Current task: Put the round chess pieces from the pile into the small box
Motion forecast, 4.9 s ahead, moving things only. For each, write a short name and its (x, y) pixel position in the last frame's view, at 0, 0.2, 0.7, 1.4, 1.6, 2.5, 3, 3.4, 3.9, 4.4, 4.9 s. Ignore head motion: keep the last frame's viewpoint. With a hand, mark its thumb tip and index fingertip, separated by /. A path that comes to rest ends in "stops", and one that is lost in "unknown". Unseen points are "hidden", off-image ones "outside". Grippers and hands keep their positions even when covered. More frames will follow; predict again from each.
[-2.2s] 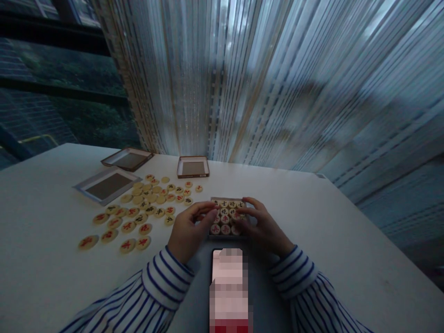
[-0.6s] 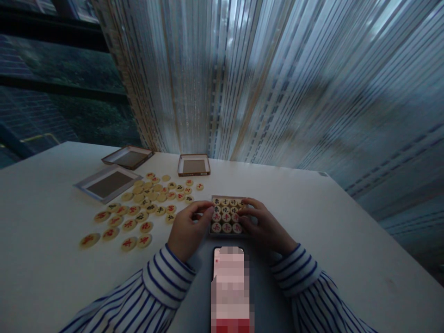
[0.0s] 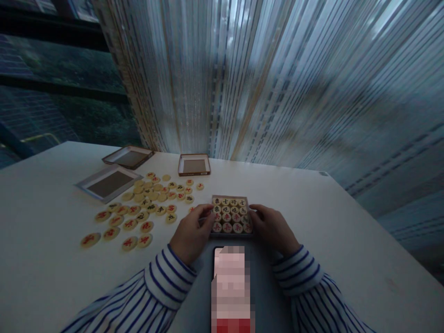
left hand: (216, 214)/(216, 209) (216, 215)/(217, 209) (215, 214)/(216, 209) (223, 224)/(222, 208) (224, 230)/(225, 216) (164, 289)/(171, 279) (140, 300)/(146, 279) (130, 285)/(120, 256) (136, 269)/(130, 243) (140, 266)/(136, 239) (117, 267)/(121, 248)
right hand: (251, 211)/(247, 208) (250, 212)/(246, 208) (250, 211)/(245, 208) (254, 205)/(253, 210) (252, 207)/(250, 211) (243, 216)/(241, 215) (215, 236)/(211, 229) (185, 254)/(185, 239) (169, 243)/(180, 245) (168, 240)/(172, 242) (162, 240)/(169, 233)

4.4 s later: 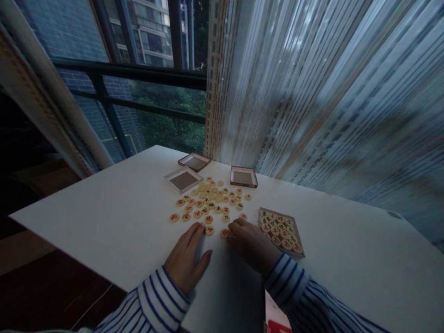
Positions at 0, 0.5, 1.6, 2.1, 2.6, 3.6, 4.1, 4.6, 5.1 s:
round wooden chess piece with red character: (225, 199) (225, 199) (225, 199) (225, 199) (225, 198) (223, 203) (245, 210) (282, 219) (293, 226)
left hand: (207, 248)/(205, 227) (197, 242)/(199, 230) (211, 210)/(211, 199) (214, 205)/(216, 197) (214, 204)/(215, 196) (222, 202)/(223, 200) (243, 213)/(241, 206) (284, 224)/(276, 215) (289, 231)/(291, 219)
right hand: (229, 235)/(230, 238) (228, 233)/(228, 230) (231, 212)/(231, 208) (231, 200)/(230, 197) (225, 200)/(226, 198) (226, 209)/(223, 200) (250, 218)/(245, 208) (286, 228)/(281, 216) (299, 235)/(297, 225)

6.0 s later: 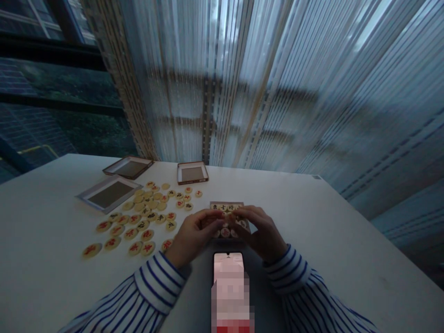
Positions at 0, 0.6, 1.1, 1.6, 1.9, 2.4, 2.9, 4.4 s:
round wooden chess piece with red character: (230, 218) (243, 221) (243, 222) (243, 221) (243, 222) (242, 222) (242, 223) hidden
left hand: (225, 222)/(223, 215) (215, 214)/(213, 212) (214, 214)/(212, 213) (212, 215)/(211, 213) (210, 214)/(209, 213) (210, 216)/(210, 214) (212, 220)/(213, 218) (162, 199)/(164, 193)
right hand: (233, 223)/(232, 214) (244, 226)/(243, 219) (244, 227)/(242, 220) (245, 224)/(242, 219) (246, 224)/(242, 220) (245, 223)/(242, 219) (249, 213)/(245, 210) (193, 206)/(192, 202)

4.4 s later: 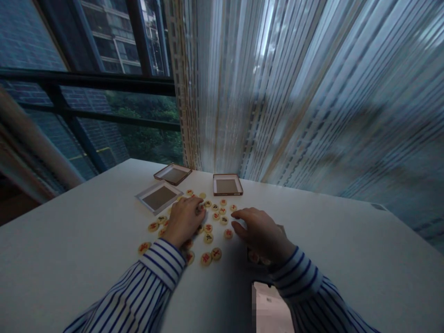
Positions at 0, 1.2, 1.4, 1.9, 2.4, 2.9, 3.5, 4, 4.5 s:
round wooden chess piece with red character: (201, 206) (217, 207) (222, 211) (233, 217) (256, 235) (281, 241) (276, 244) (277, 245) (291, 238)
left hand: (203, 209)/(203, 203) (219, 210)/(221, 201) (224, 214)/(224, 205) (234, 226)/(233, 212) (254, 241)/(254, 230) (281, 248)/(279, 239) (276, 250)/(272, 243) (277, 250)/(273, 243) (265, 239)/(262, 236)
right hand: (234, 223)/(230, 218) (236, 223)/(232, 216) (236, 217)/(229, 213) (237, 217)/(232, 213) (265, 242)/(253, 229) (288, 250)/(280, 239) (283, 255)/(278, 246) (279, 256)/(277, 244) (292, 245)/(290, 234)

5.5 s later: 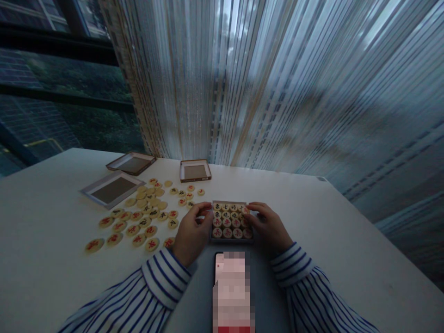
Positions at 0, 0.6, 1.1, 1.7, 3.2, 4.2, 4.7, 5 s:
right hand: (246, 213)/(244, 209) (244, 214)/(243, 211) (245, 215)/(243, 211) (245, 216)/(243, 211) (246, 214)/(243, 212) (248, 214)/(244, 211) (256, 207)/(253, 211) (254, 211)/(249, 214)

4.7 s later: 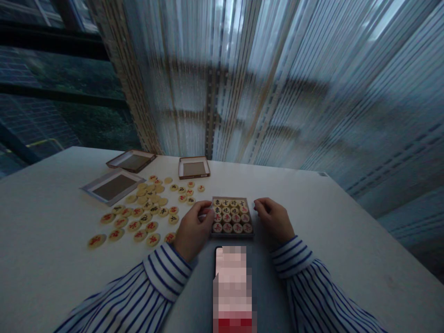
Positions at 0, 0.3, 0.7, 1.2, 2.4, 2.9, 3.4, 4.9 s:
left hand: (215, 210)/(212, 204) (216, 213)/(214, 206) (215, 217)/(217, 212) (216, 249)/(219, 253) (194, 260)/(198, 256) (189, 260)/(193, 254) (176, 221)/(177, 212) (190, 200)/(192, 187)
right hand: (256, 202)/(253, 206) (254, 206)/(249, 209) (255, 204)/(252, 206) (253, 205)/(250, 206) (242, 216)/(239, 213) (237, 220)/(234, 218) (229, 223)/(226, 222) (233, 220)/(229, 219)

